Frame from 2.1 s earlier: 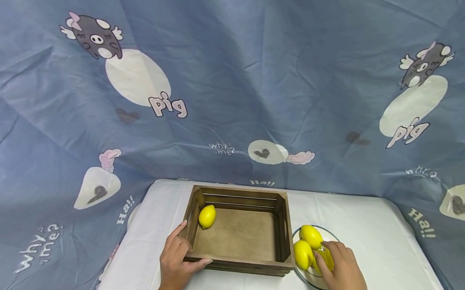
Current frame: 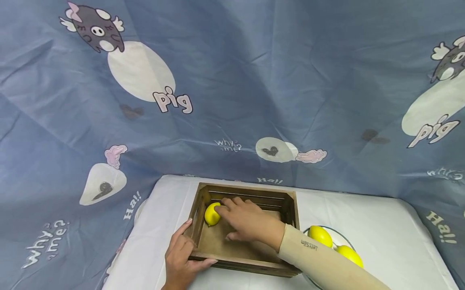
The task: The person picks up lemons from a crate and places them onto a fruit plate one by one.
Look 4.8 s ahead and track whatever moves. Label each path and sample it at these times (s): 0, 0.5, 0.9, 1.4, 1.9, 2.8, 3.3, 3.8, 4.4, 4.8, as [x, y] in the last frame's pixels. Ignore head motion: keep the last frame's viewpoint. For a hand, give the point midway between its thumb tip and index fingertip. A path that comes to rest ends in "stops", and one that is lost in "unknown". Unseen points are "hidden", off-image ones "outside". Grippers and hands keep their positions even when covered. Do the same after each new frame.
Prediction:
yellow lemon: [213, 213] [213, 213] [211, 214] [212, 213] [214, 219] [222, 233] [221, 233] [220, 232] [219, 225] [221, 224]
right hand: [216, 223] [212, 223] [207, 225] [208, 225] [209, 225] [218, 234] [216, 235] [213, 235] [214, 227] [216, 226]

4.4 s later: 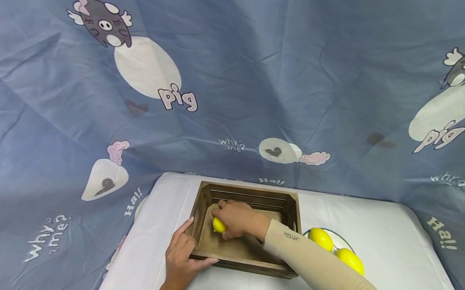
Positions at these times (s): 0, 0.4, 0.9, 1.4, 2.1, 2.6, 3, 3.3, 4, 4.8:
yellow lemon: [220, 224] [223, 223] [243, 229] [276, 228] [342, 245] [335, 262] [338, 260] [341, 255] [338, 251] [342, 247]
right hand: [216, 227] [217, 226] [236, 233] [260, 231] [325, 238] [324, 256] [327, 255] [333, 251] [330, 248] [335, 244]

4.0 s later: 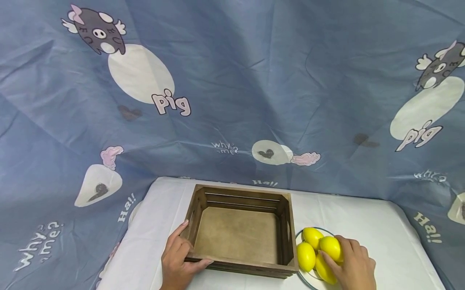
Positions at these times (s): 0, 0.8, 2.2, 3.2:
yellow lemon: [331, 248] [335, 244] [329, 235] [329, 237]
right hand: [323, 246] [328, 242] [321, 227] [324, 230]

